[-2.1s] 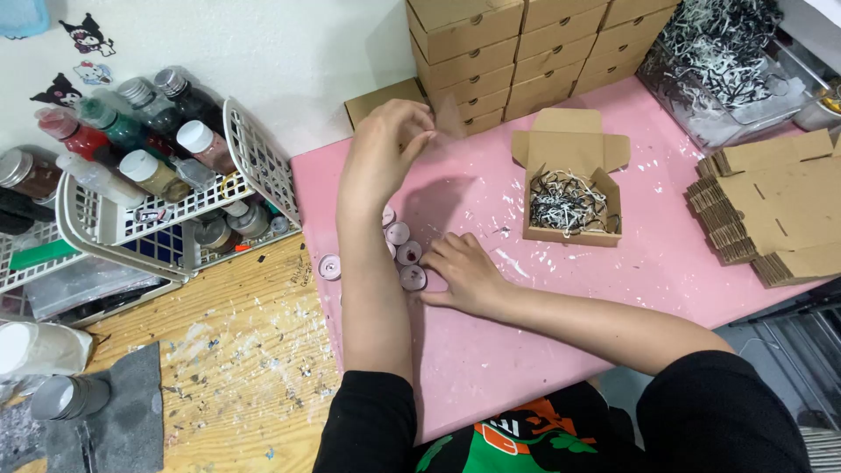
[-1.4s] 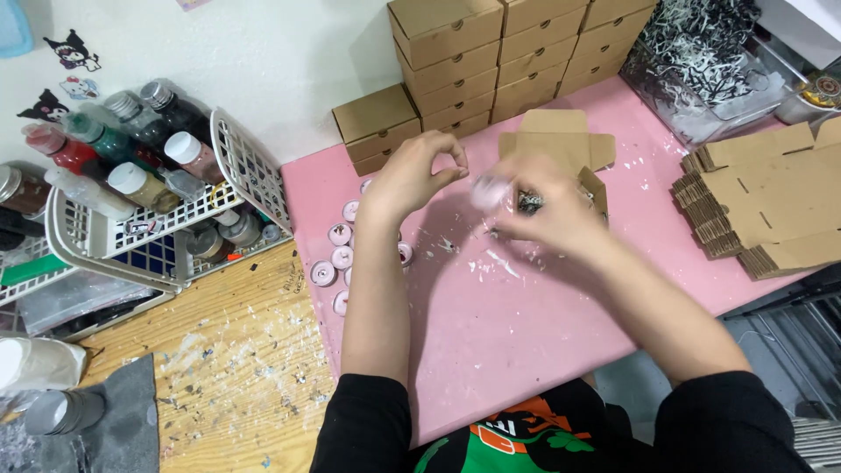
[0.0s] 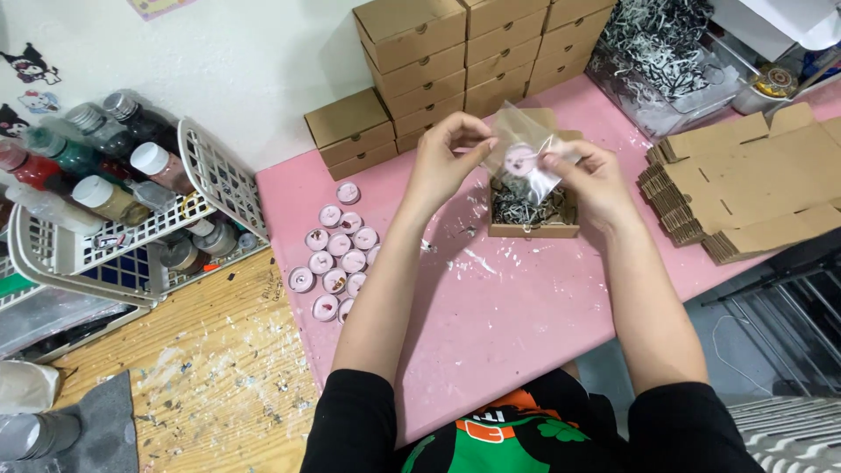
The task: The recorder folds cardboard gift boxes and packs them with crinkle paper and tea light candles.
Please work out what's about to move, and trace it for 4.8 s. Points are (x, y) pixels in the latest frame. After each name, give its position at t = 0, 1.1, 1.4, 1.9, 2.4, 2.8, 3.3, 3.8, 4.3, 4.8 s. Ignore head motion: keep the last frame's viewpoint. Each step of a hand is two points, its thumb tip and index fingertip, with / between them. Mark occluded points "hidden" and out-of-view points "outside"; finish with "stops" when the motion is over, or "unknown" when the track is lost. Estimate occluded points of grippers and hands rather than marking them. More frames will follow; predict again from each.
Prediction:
brown cardboard gift box: (534, 204) (534, 204) (535, 196) (535, 204) (532, 202) (518, 191) (511, 192) (509, 192) (502, 196) (388, 168)
pink tea light candle: (520, 160) (529, 206) (527, 210) (527, 210) (524, 211) (509, 201) hidden hidden hidden hidden
small clear plastic bag: (522, 150) (526, 203) (524, 202) (527, 211) (522, 207) (509, 197) hidden hidden hidden hidden
clump of black and white crinkle paper: (526, 205) (526, 205) (526, 205) (526, 205) (521, 198) (509, 190) hidden hidden hidden hidden
left hand: (491, 145)/(485, 135) (500, 203)/(494, 192) (499, 206)/(497, 152) (508, 249)/(491, 180) (513, 240)/(446, 171) (502, 228)/(461, 166) (502, 221)/(460, 171) (488, 203)/(471, 175) (495, 235)/(479, 180) (387, 210)/(368, 150)
right hand: (544, 167)/(539, 159) (555, 201)/(559, 181) (550, 199)/(556, 168) (562, 182)/(560, 181) (548, 174)/(586, 150) (530, 200)/(544, 150) (541, 177)/(539, 154) (533, 198)/(525, 177) (519, 228)/(516, 185) (489, 226)/(477, 192)

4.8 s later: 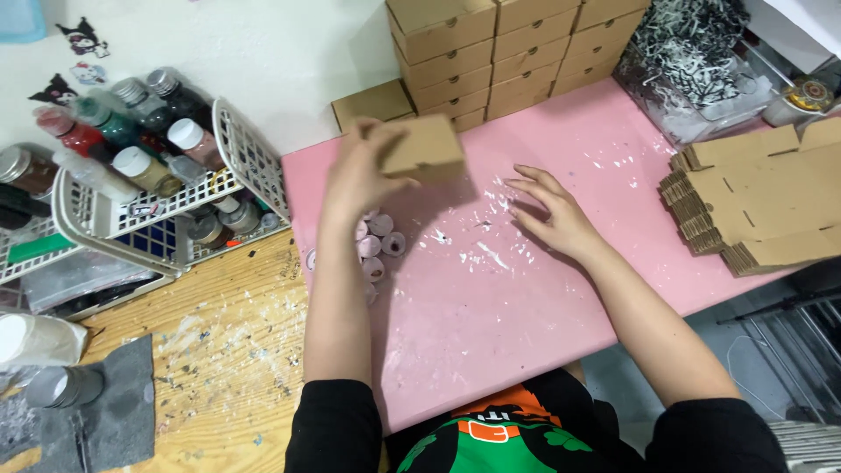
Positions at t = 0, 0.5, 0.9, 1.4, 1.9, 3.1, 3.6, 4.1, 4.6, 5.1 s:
brown cardboard gift box: (420, 148) (379, 95) (375, 89) (381, 94) stops
brown cardboard gift box: (769, 194) (769, 194) (809, 184) (822, 188) outside (540, 217) (534, 222) (543, 219) (539, 218) (536, 207)
left hand: (414, 192)/(401, 131) (379, 127)/(357, 87) (372, 125)/(329, 73) (640, 215)/(653, 180) (688, 236)/(697, 203) (512, 262)/(497, 183) (519, 261)/(496, 197) (502, 307)/(519, 197) (507, 284)/(513, 197) (508, 242)/(507, 213)
right hand: (514, 217)/(505, 182) (512, 173)/(509, 140) (693, 180)/(723, 159) (719, 212)/(735, 200) (811, 195)/(814, 183) (572, 249)/(575, 182) (568, 255)/(561, 189) (574, 249)/(568, 184) (568, 252)/(564, 187) (585, 225)/(568, 185)

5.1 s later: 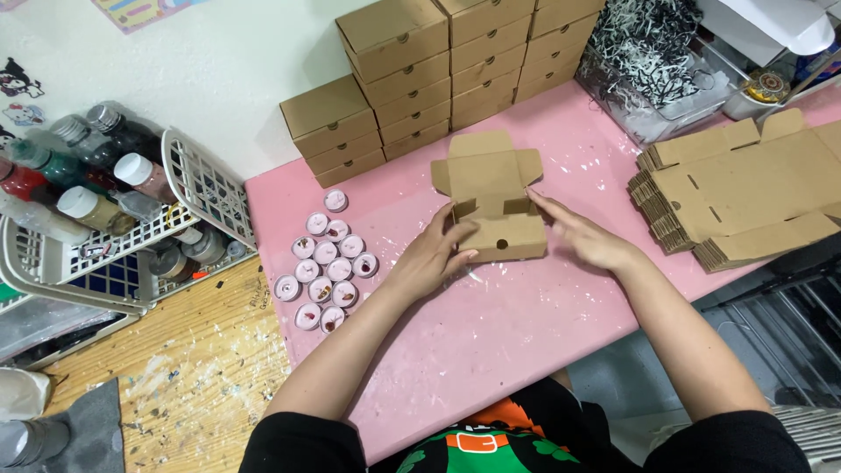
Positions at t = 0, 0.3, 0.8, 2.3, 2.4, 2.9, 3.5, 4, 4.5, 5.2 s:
clump of black and white crinkle paper: hidden hidden hidden (677, 68) (676, 75) (619, 40) (542, 64) (512, 208) (492, 226) (500, 228)
left hand: (474, 255)/(472, 225) (478, 269)/(477, 244) (484, 266)/(476, 250) (669, 94)/(679, 35) (661, 80)/(668, 58) (622, 25)/(626, 14) (535, 37)/(542, 24) (493, 203)/(495, 187) (449, 203)/(464, 178) (486, 209)/(495, 203)
right hand: (549, 232)/(531, 192) (526, 261)/(519, 233) (523, 263)/(526, 254) (687, 64)/(691, 42) (693, 64)/(711, 22) (683, 92)/(687, 65) (681, 82)/(690, 45) (534, 214)/(528, 199) (518, 211)/(508, 191) (674, 78)/(663, 70)

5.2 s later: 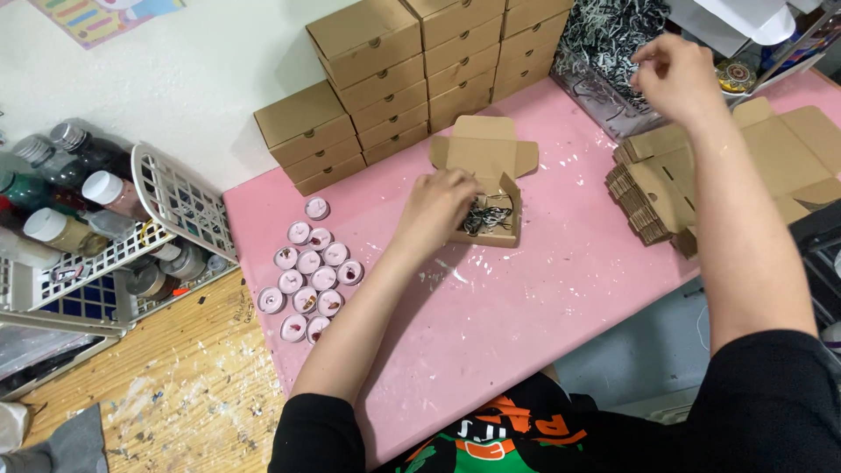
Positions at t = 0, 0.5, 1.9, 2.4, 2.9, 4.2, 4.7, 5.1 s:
clump of black and white crinkle paper: (486, 217) (475, 189) (478, 194) (489, 212) (475, 232) stops
small clear plastic bag: hidden hidden (634, 113) (527, 128) (472, 173) (441, 202) (375, 149) (384, 159)
left hand: (471, 199)/(480, 192) (491, 227)/(487, 225) (490, 223)/(488, 211) (481, 204)/(463, 164) (465, 188)/(460, 187) (433, 186)/(426, 182) (371, 164)/(362, 156) (386, 177)/(380, 168)
right hand: (646, 61)/(636, 55) (614, 115)/(612, 88) (651, 105)/(639, 102) (558, 116)/(558, 88) (499, 175)/(486, 149) (475, 238)/(468, 235) (404, 273)/(410, 244) (368, 285)/(366, 256)

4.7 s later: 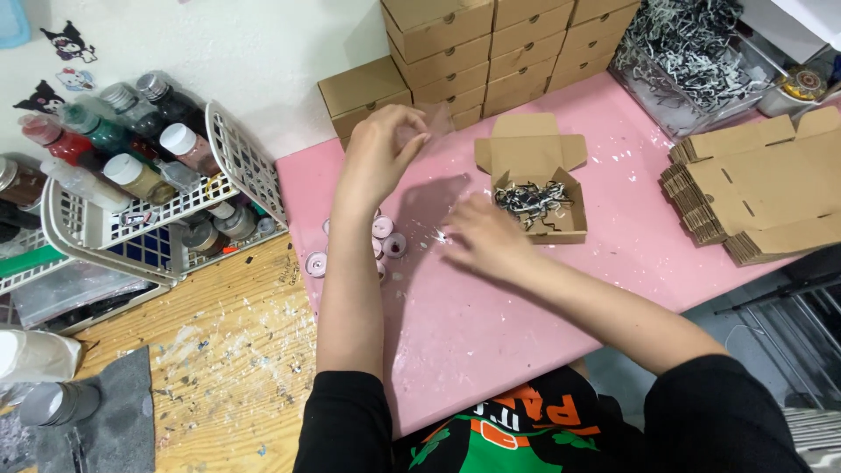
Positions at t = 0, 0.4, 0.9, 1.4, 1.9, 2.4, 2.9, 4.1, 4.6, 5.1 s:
brown cardboard gift box: (537, 201) (537, 201) (537, 201) (537, 201) (537, 201) (537, 201) (537, 201) (540, 203) (530, 202) (520, 196)
clump of black and white crinkle paper: (531, 201) (531, 201) (531, 201) (531, 201) (531, 201) (531, 201) (531, 201) (548, 197) (530, 202) (524, 195)
small clear plastic bag: (431, 125) (437, 136) (476, 205) (494, 217) (503, 188) (546, 166) (540, 195) (531, 209) (518, 208) (513, 203)
pink tea light candle: (396, 244) (401, 243) (496, 156) (497, 180) (505, 191) (564, 175) (558, 194) (545, 214) (534, 206) (526, 204)
left hand: (425, 139)/(417, 131) (438, 153)/(433, 145) (476, 204)/(478, 194) (486, 209)/(490, 200) (496, 164)/(492, 157) (508, 162)/(496, 150) (500, 181)/(496, 186) (510, 246)/(490, 178) (513, 239)/(456, 169) (508, 233)/(468, 167)
right hand: (441, 252)/(450, 224) (404, 260)/(405, 232) (511, 169)/(485, 128) (514, 189)/(483, 164) (532, 184)/(522, 148) (589, 165)/(590, 150) (583, 176)/(579, 167) (568, 183)/(562, 181) (552, 187)/(556, 163) (523, 220)/(570, 150)

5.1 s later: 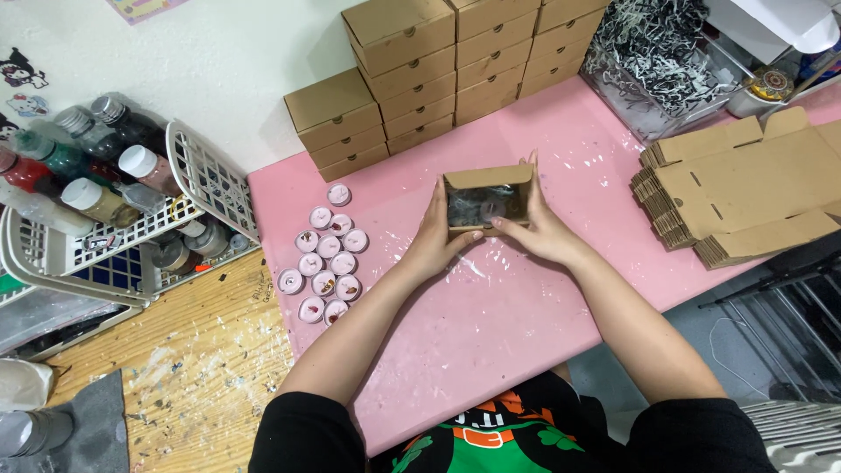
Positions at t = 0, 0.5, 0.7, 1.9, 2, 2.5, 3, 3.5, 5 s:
brown cardboard gift box: (488, 201) (488, 207) (487, 207) (320, 85) stops
brown cardboard gift box: (749, 184) (749, 184) (749, 184) (749, 184) (749, 184) (749, 184) (793, 188) outside (512, 222)
left hand: (481, 237)/(439, 172) (481, 234)/(455, 180) (473, 221)/(457, 186) (326, 123)/(265, 71) (325, 117)/(264, 72) (346, 110)/(277, 85) (628, 219)/(634, 192) (652, 224)/(660, 204) (487, 254)/(473, 183)
right hand: (495, 224)/(538, 152) (505, 211)/(502, 183) (504, 213)/(500, 184) (425, 72)/(425, 6) (423, 75)/(421, 8) (466, 93)/(479, 30) (672, 192)/(681, 186) (733, 154)/(732, 154) (541, 246)/(541, 181)

